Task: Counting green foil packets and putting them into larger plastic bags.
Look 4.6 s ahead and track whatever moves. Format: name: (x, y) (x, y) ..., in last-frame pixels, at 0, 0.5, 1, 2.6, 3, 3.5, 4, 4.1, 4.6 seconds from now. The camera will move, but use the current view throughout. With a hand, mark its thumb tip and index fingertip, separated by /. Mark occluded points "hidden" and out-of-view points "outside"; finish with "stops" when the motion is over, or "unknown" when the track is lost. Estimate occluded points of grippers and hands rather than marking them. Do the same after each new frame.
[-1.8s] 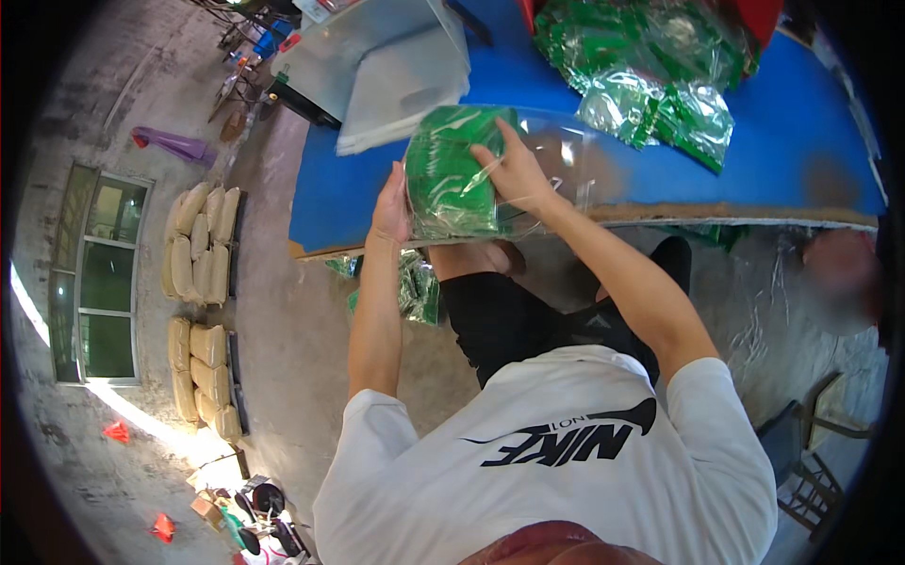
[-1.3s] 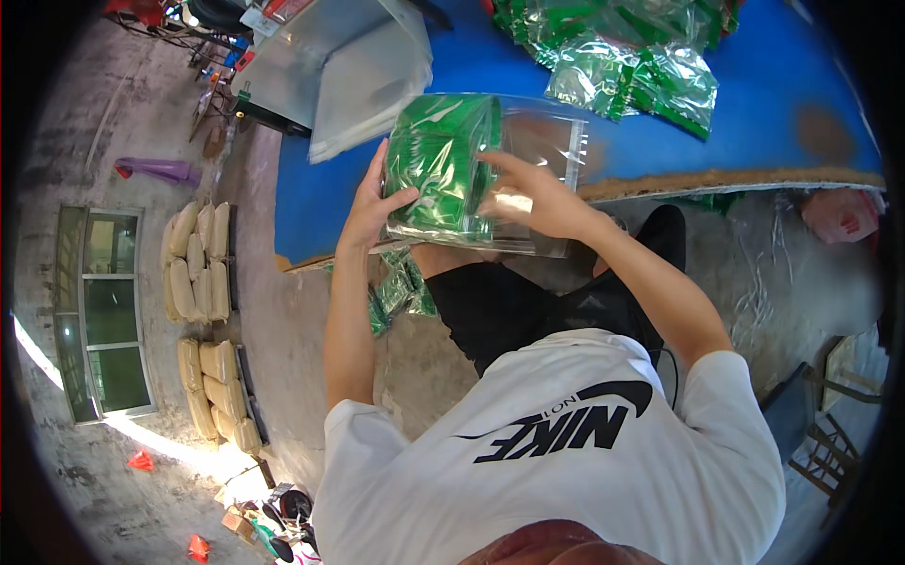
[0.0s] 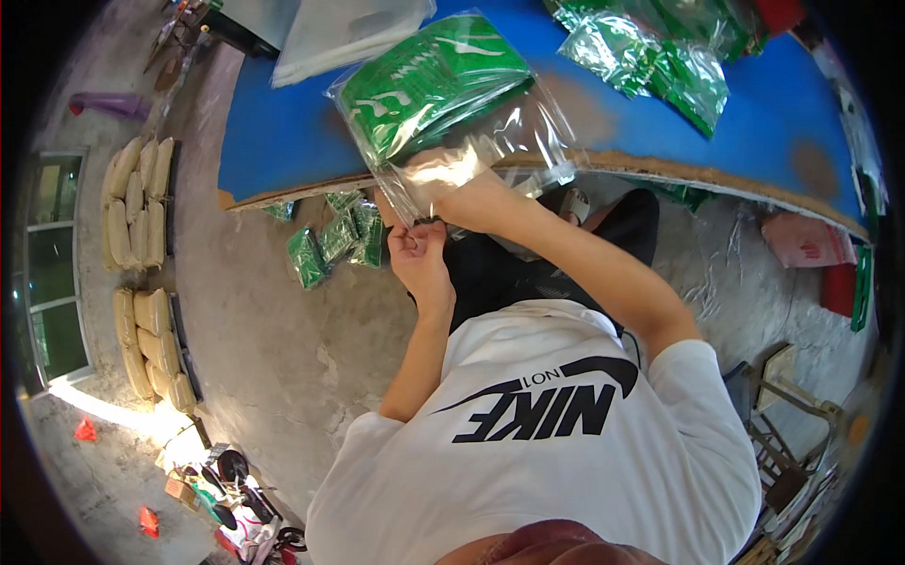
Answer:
clear plastic bag filled with green packets: (441, 102) (431, 91) (426, 99) (496, 113) (489, 119) (476, 87) (460, 67) (457, 61) (462, 90)
left hand: (435, 222)/(413, 214) (442, 222)/(425, 220) (435, 229)/(419, 228) (412, 94)/(409, 73) (401, 213)/(414, 197) (349, 113)/(350, 106) (298, 50)/(311, 45) (293, 35)/(308, 32) (311, 106)/(328, 112)
right hand: (435, 193)/(416, 172) (405, 173)/(393, 161) (405, 186)/(389, 176) (675, 203)/(675, 191) (614, 181)/(606, 165) (618, 45)/(616, 37) outside outside (584, 33)/(580, 65)

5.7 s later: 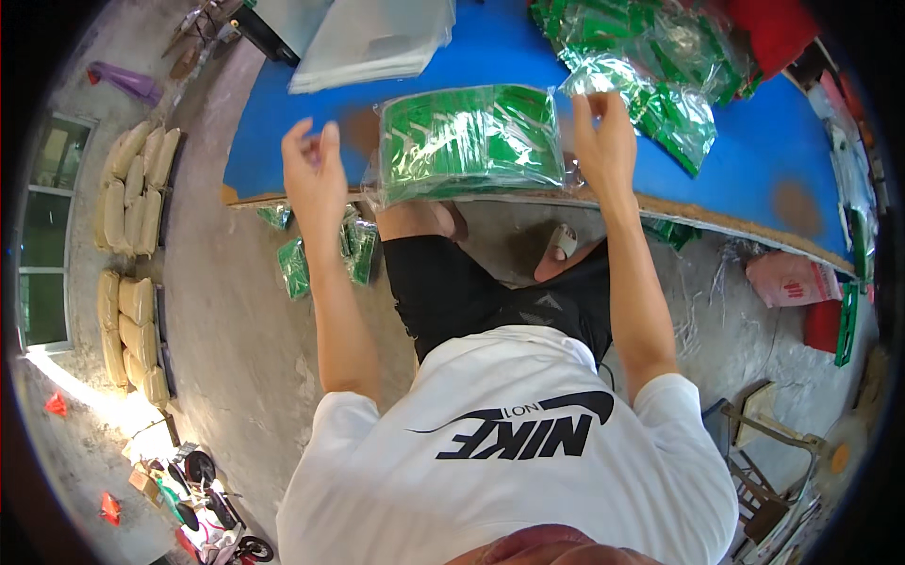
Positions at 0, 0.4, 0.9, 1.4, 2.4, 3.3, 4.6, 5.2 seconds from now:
clear plastic bag filled with green packets: (471, 141) (453, 139) (470, 193) (372, 306) (311, 238) (325, 244) stops
stack of green foil packets: hidden hidden hidden hidden hidden hidden (441, 197) (478, 195)
green foil packet: hidden hidden hidden hidden hidden (578, 102) (527, 127) hidden
left hand: (348, 126)/(332, 123) (412, 136)/(358, 127) (398, 220)/(409, 204) (314, 284)/(337, 272) (338, 277)/(359, 269) (410, 222)/(426, 220) (456, 221)/(452, 207) (484, 213)/(484, 199)
right hand: (561, 97)/(576, 96) (482, 105)/(519, 70) (543, 97)/(524, 119) (400, 354)/(431, 296) (447, 324)/(445, 313) (589, 85)/(618, 55) (518, 205)/(523, 155) (542, 118)/(543, 93)

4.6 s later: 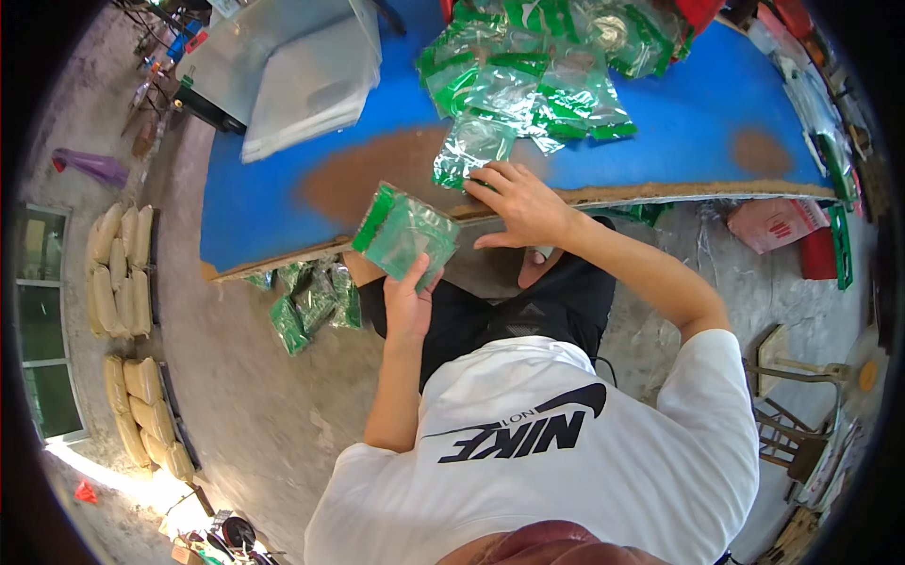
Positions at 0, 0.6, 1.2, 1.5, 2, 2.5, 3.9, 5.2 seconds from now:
stack of green foil packets: (406, 236) (440, 227) (404, 243) (447, 299) (401, 240) (395, 246) (437, 248) (438, 240)
green foil packet: hidden (475, 104) (452, 165) (460, 231) hidden hidden hidden hidden
green foil packet: hidden hidden (436, 78) (436, 78) (436, 78) (373, 164) hidden hidden
left hand: (423, 257)/(418, 243) (448, 243)/(447, 229) (416, 267)/(412, 246) (436, 291)/(424, 272) unknown
right hand: (478, 229)/(473, 180) (483, 140)/(480, 116) (470, 196)/(465, 162) (473, 231)/(471, 226) (443, 204)/(427, 192) (434, 200)/(419, 180) (512, 131)/(539, 110) (489, 217)/(463, 201)

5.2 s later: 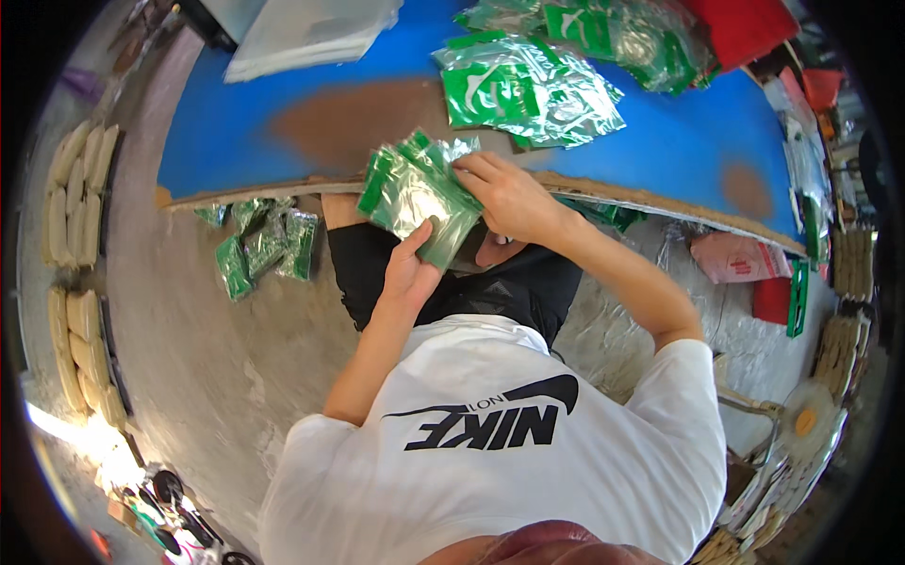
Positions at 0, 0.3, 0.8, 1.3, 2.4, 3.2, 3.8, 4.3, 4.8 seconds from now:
stack of green foil packets: (419, 199) (376, 194) (394, 189) (391, 197) (335, 188) (357, 200) (355, 195) (395, 183) (367, 185)
left hand: (423, 221)/(432, 202) (383, 217)/(387, 198) (390, 224)/(403, 195) (395, 221)/(398, 200) (334, 231)/(335, 201) (348, 252)/(348, 207) (352, 244)/(366, 206) (382, 229)/(379, 198) (354, 234)/(365, 199)
right hand: (479, 185)/(455, 164) (449, 124)/(457, 94) (459, 164)/(456, 160) (448, 174)/(438, 154) (424, 108)/(433, 85) (498, 137)/(491, 121) (457, 106)/(484, 79) (492, 72)/(508, 64) (424, 114)/(444, 84)

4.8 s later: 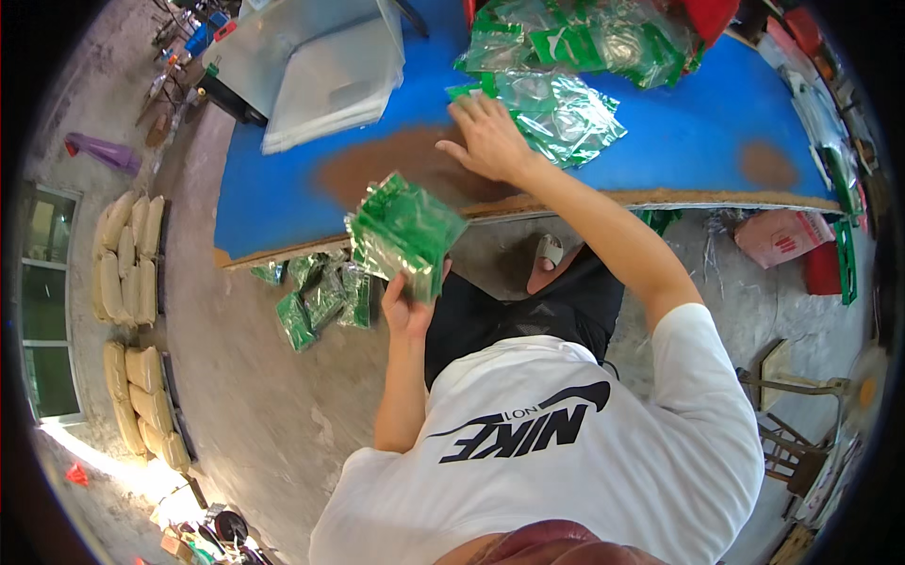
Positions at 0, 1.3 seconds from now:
stack of green foil packets: (404, 233) (419, 249)
left hand: (399, 277)/(405, 246) (399, 293)/(413, 263)
right hand: (442, 162)/(454, 130) (649, 240)/(631, 221)

